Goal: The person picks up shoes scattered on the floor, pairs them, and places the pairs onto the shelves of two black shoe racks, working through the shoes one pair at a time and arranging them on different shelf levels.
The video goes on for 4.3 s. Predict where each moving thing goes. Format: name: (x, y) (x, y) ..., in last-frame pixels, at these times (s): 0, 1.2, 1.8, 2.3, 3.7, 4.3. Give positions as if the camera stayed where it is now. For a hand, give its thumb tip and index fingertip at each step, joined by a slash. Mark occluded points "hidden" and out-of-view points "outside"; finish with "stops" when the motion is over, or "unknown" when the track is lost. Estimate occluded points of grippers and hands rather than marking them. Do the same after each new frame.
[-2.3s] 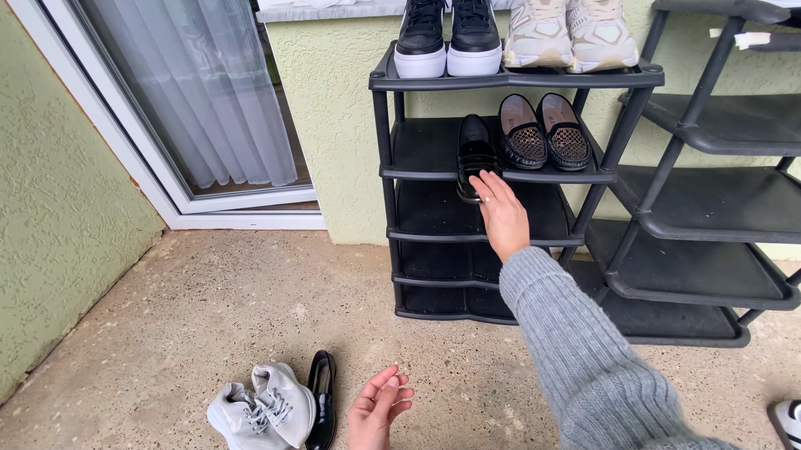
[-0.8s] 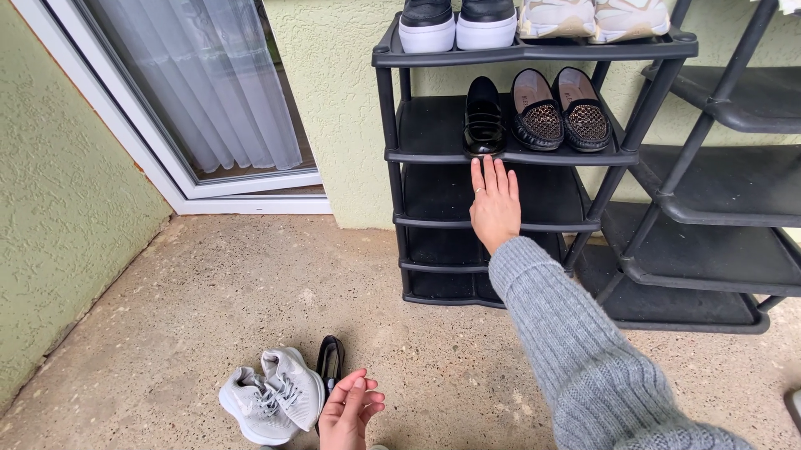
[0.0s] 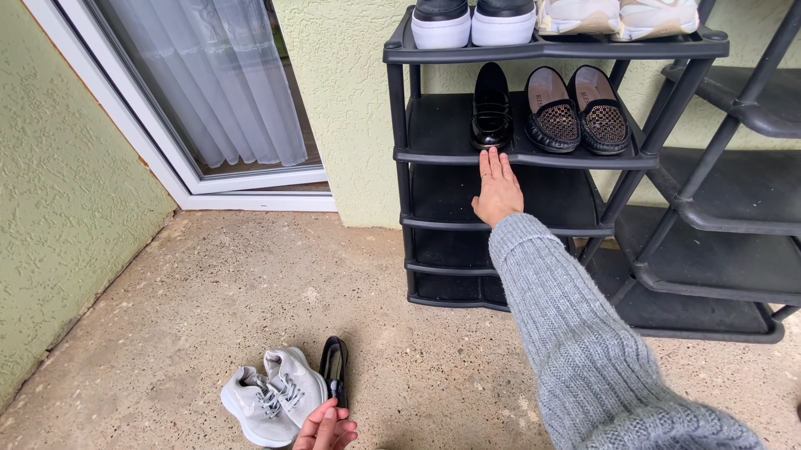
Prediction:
glossy black loafer: (491, 108) (502, 126) stops
glossy black loafer: (333, 371) (333, 371) (333, 371) (333, 371) (329, 380) (380, 354)
left hand: (332, 415)/(335, 401) (376, 391)/(380, 375) (350, 421)/(354, 407) outside outside (359, 430)/(356, 421)
right hand: (474, 200)/(484, 152) (504, 334)/(510, 309) (436, 387)/(437, 363) (372, 412)/(377, 390) (336, 412)/(350, 413) (395, 388)/(407, 388)

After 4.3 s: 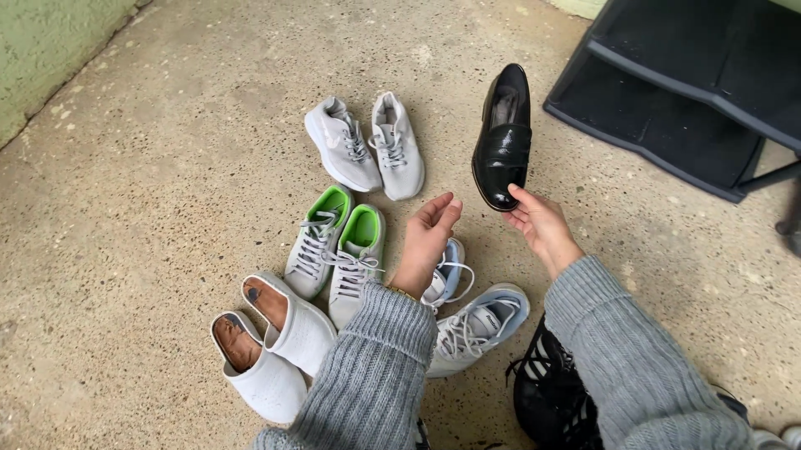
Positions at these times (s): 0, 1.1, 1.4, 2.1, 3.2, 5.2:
glossy black loafer: (503, 138) (731, 155) outside outside hidden outside
left hand: (459, 202)/(452, 196) (684, 215)/(650, 202) (738, 229)/(694, 211) (759, 254)/(721, 236) (711, 226)/(716, 224) unknown
right hand: (506, 184)/(515, 192) (638, 322)/(697, 277) (717, 304)/(756, 283) (762, 325)/(792, 303) outside outside

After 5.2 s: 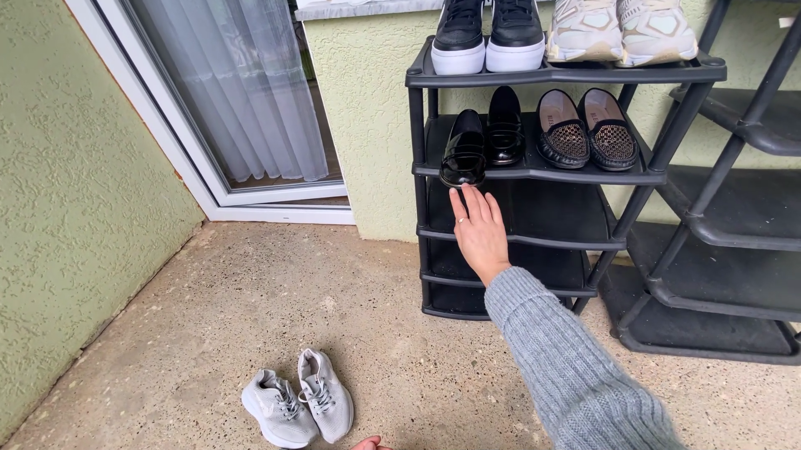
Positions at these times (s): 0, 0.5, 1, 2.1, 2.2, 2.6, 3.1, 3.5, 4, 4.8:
glossy black loafer: (464, 149) (463, 128) (472, 142) stops
right hand: (460, 217)/(452, 188) (455, 212)/(458, 170) (470, 231)/(472, 208) outside outside unknown

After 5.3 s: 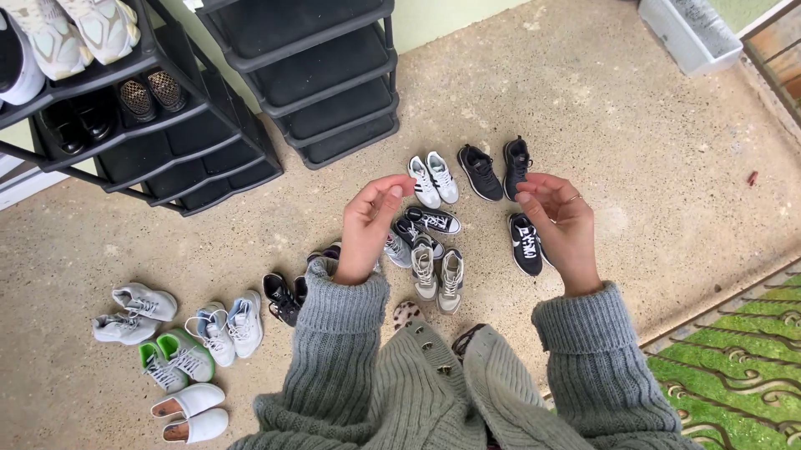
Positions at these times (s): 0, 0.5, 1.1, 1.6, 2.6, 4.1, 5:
white sneaker with black stripes: (442, 176) (442, 176) (442, 176) (442, 176) (444, 170) (384, 168) (350, 132)
left hand: (399, 190)/(407, 175) (399, 149)/(412, 140) (435, 133)/(439, 129) (416, 164)/(419, 161) (403, 181)/(406, 177) (392, 180)/(385, 169) (372, 220)/(375, 216)
right hand: (518, 197)/(528, 176) (495, 145)/(501, 128) (479, 116)/(479, 103) (452, 153)/(452, 144) (444, 174)/(448, 170) (406, 188)/(413, 181) (373, 149)/(376, 141)

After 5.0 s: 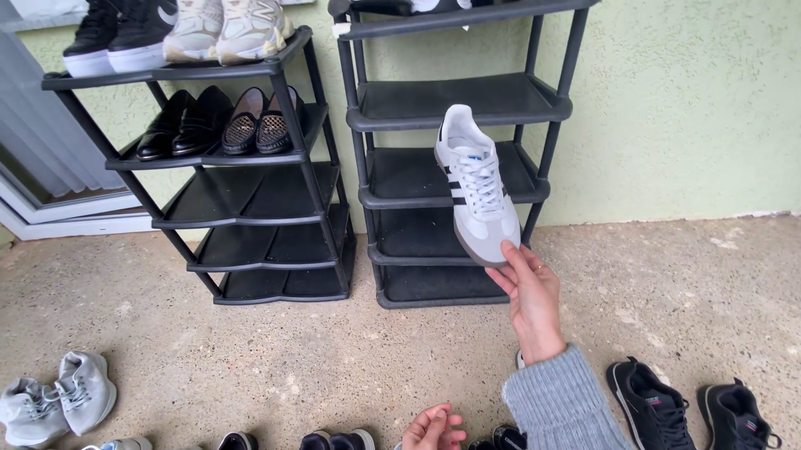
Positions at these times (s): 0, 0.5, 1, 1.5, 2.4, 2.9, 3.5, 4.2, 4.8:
white sneaker with black stripes: (477, 185) (448, 108) (439, 95) (438, 90) (433, 81) (436, 95) stops
white sneaker with black stripes: (521, 360) (521, 360) (521, 360) (521, 360) (521, 360) (521, 360) (521, 360) (521, 360) (542, 394)
right hand: (505, 247)/(510, 241) (463, 140)/(474, 154) (452, 111)/(459, 130) (474, 181)/(473, 144) (451, 146)/(439, 111) (494, 187)/(490, 163) (611, 295)/(615, 271) (576, 374)/(574, 357) (537, 385)/(536, 366)

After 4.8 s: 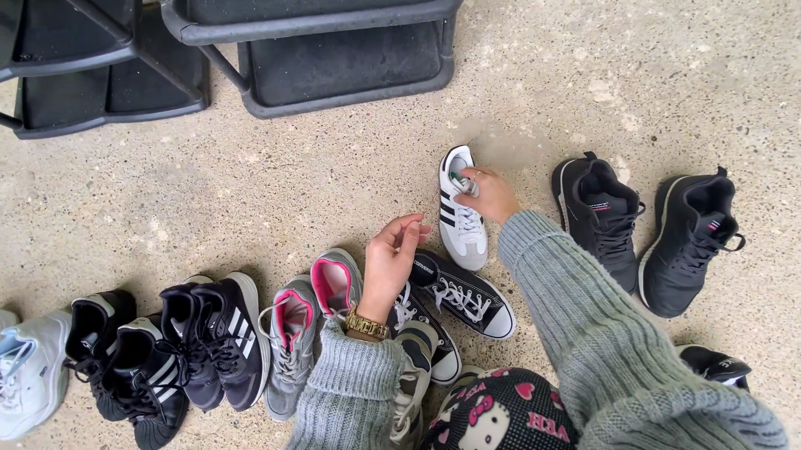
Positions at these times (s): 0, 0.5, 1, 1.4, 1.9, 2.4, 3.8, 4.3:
white sneaker with black stripes: (461, 207) (461, 208) (467, 157) (438, 142) (332, 129) (158, 40) hidden hidden
left hand: (413, 226)/(423, 217) (406, 232)/(414, 222) (425, 226)/(408, 204) (437, 231)/(376, 185) (379, 242)/(345, 187) (224, 239)/(250, 141) (61, 225)/(83, 218) (137, 246)/(150, 237)
right hand: (456, 196)/(459, 172) (453, 198)/(453, 182) (466, 153)/(469, 127) (442, 138)/(447, 94) (338, 103)/(327, 2) (304, 341)/(365, 234) unknown

